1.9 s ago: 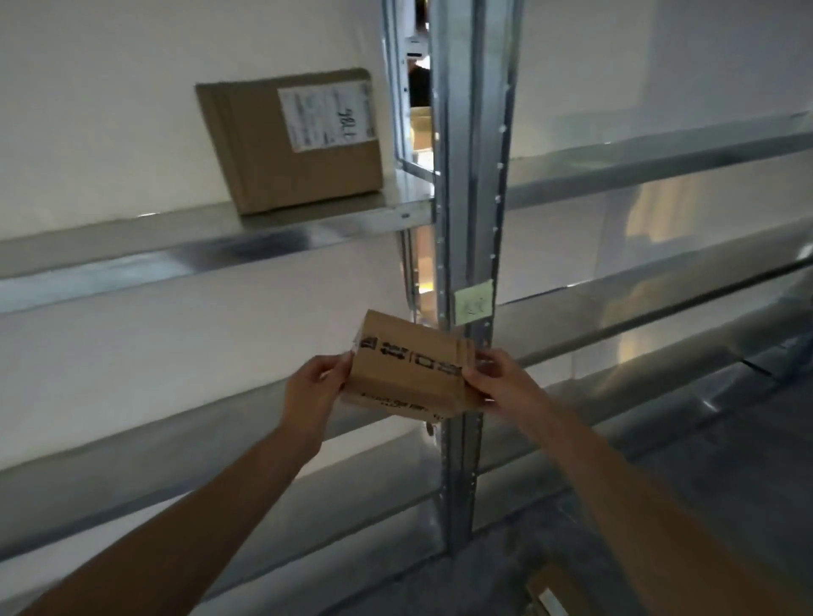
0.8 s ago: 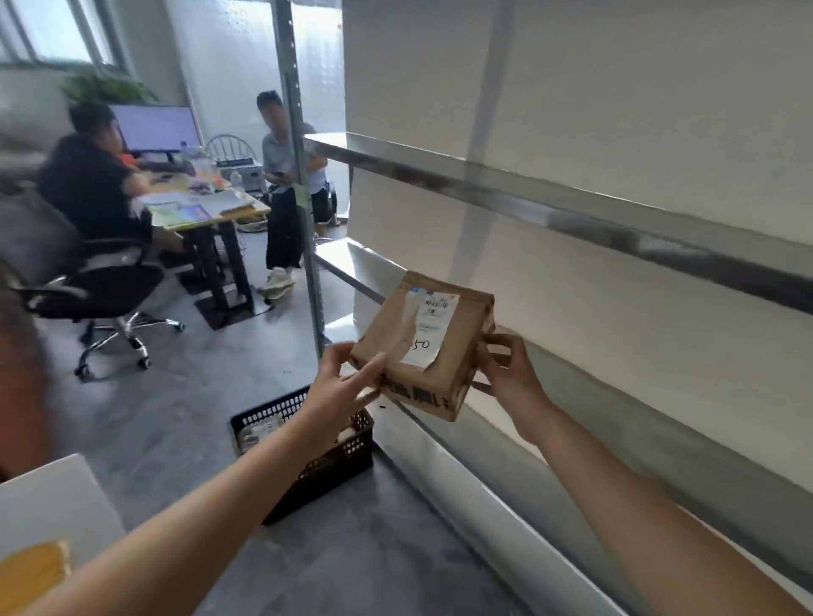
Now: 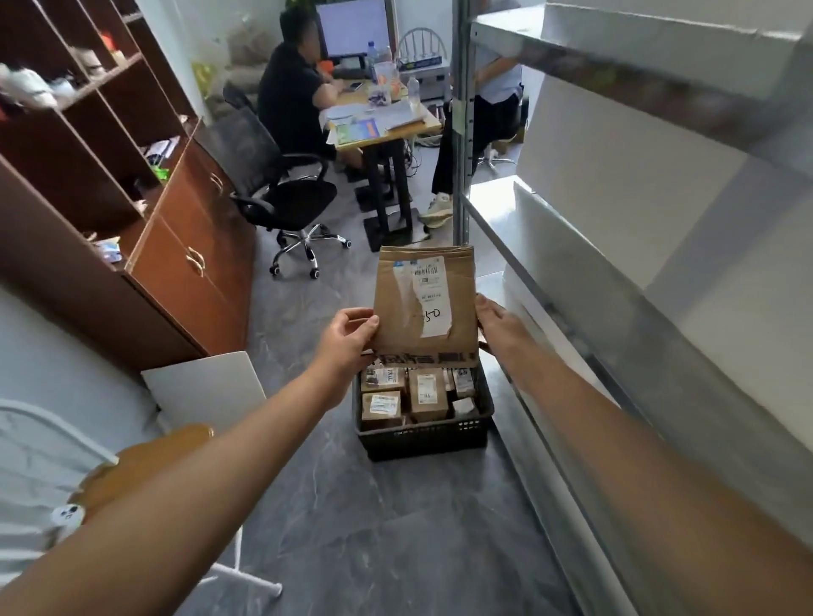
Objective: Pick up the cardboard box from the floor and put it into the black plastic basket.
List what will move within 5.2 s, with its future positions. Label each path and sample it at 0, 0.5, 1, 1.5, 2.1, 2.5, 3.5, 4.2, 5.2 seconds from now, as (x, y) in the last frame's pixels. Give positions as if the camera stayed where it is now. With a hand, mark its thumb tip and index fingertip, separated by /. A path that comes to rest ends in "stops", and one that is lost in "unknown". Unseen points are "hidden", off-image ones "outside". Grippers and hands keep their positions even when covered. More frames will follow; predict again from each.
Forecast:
square cardboard box marked 50: (427, 306) (397, 273) (373, 228) (395, 247) (425, 342) (425, 367) (413, 324) hidden hidden
left hand: (376, 318)/(375, 314) (368, 303)/(368, 300) (359, 257)/(358, 255) (377, 273)/(376, 272) (406, 355)/(404, 349) (412, 378)/(408, 373) (388, 285)/(384, 271) outside unknown
right hand: (477, 295)/(464, 295) (445, 278)/(435, 277) (423, 243)/(414, 245) (432, 262)/(430, 261) (447, 346)/(444, 343) (442, 371)/(441, 365) (406, 284)/(412, 271) outside unknown

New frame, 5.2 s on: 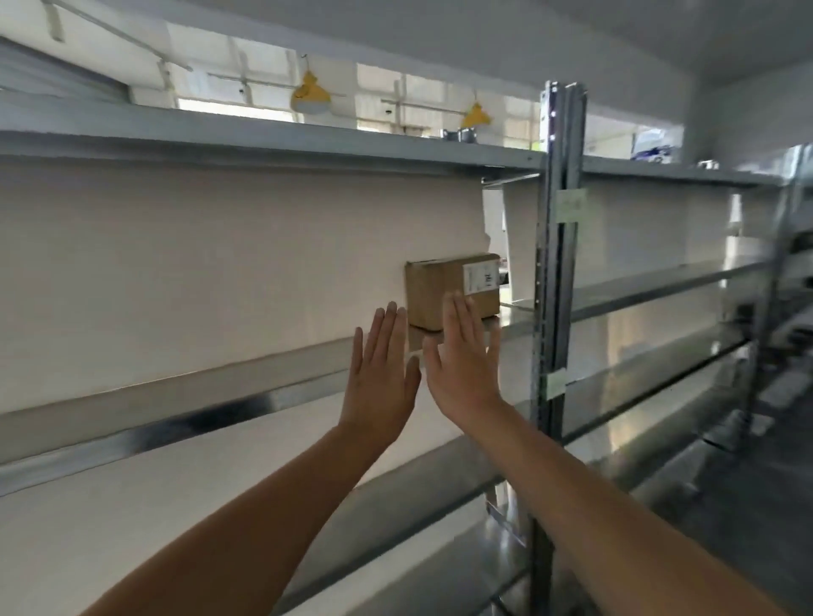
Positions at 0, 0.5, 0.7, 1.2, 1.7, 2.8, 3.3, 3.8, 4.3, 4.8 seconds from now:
small cardboard box marked 786: hidden outside outside outside outside outside outside outside (719, 433) (663, 386)
left hand: (413, 354)/(399, 310) (608, 421)/(604, 379) (640, 450)/(639, 411) (670, 464)/(670, 430) (725, 471)/(723, 441) outside outside (684, 599)/outside (688, 422)/(663, 417) (629, 378)/(634, 379)
right hand: (430, 335)/(449, 292) (673, 417)/(704, 382) (707, 458)/(743, 428) (740, 490)/(782, 468) (791, 492)/outside outside outside outside (753, 427)/(755, 433) (695, 385)/(690, 382)

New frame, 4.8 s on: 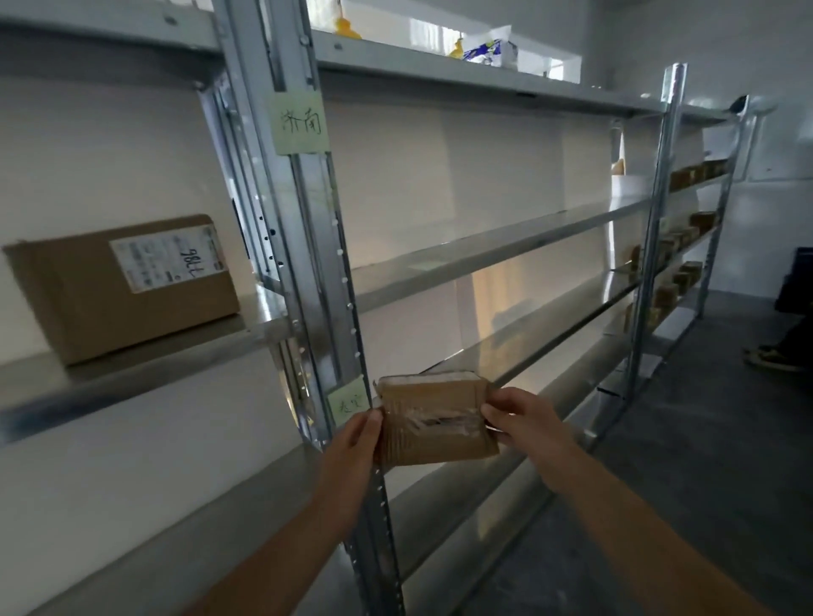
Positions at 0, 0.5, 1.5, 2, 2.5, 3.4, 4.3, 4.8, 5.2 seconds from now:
small cardboard box marked 786: (436, 418) (337, 424) outside hidden hidden hidden hidden hidden hidden
left hand: (380, 413)/(393, 411) (277, 459)/(284, 445) unknown
right hand: (484, 409)/(479, 403) (389, 439)/(387, 421) outside unknown

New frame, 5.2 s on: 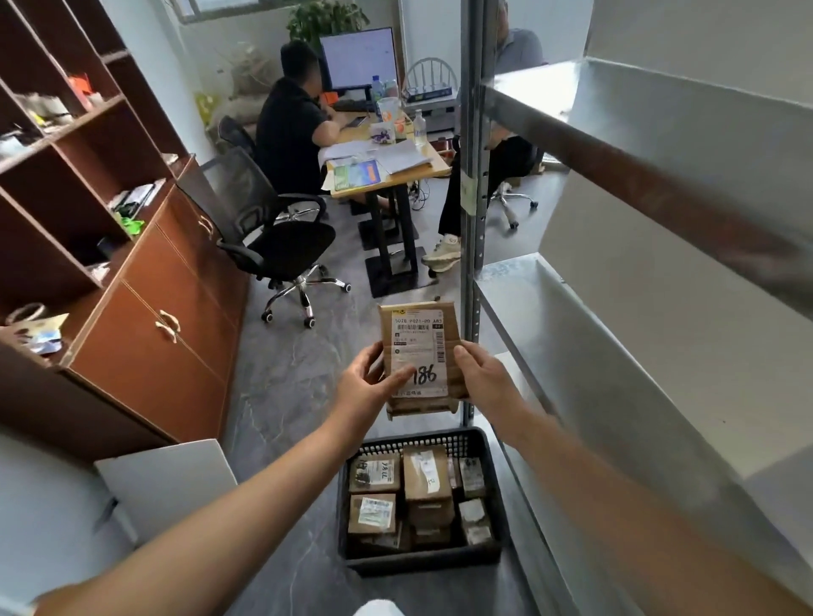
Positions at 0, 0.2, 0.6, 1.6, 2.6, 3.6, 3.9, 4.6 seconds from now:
small cardboard box marked 786: (422, 357) (421, 362) (422, 366) (468, 459) (469, 467) hidden hidden hidden
left hand: (413, 372)/(391, 344) (405, 374)/(391, 351) (406, 373)/(402, 358) (454, 466)/(452, 449) (458, 471)/(452, 466) (408, 378)/(407, 361) (360, 209)/(352, 181) outside
right hand: (459, 350)/(444, 350) (456, 353)/(441, 356) (452, 363)/(443, 361) (484, 473)/(481, 458) (464, 488)/(470, 456) (418, 377)/(427, 357) (378, 220)/(378, 175) outside

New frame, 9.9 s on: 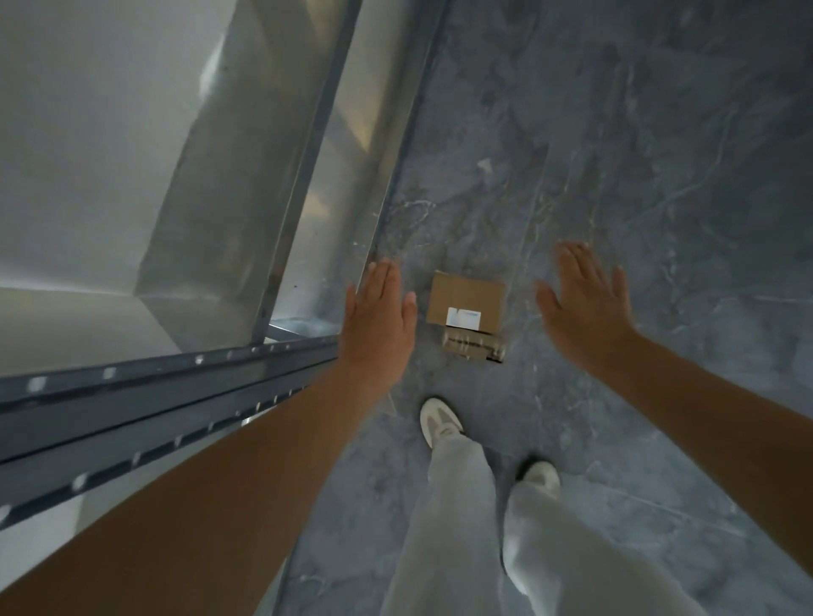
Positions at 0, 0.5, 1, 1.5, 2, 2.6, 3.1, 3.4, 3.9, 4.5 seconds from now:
flat cardboard box with white tape and labels: (466, 304) (466, 304) (474, 301) (512, 218) hidden hidden hidden hidden hidden hidden
left hand: (407, 292)/(392, 259) (426, 309)/(421, 307) (438, 304)/(445, 298) (367, 266)/(374, 251) unknown
right hand: (544, 283)/(560, 243) (513, 309)/(526, 299) (500, 312)/(502, 307) (681, 102)/(631, 149) unknown

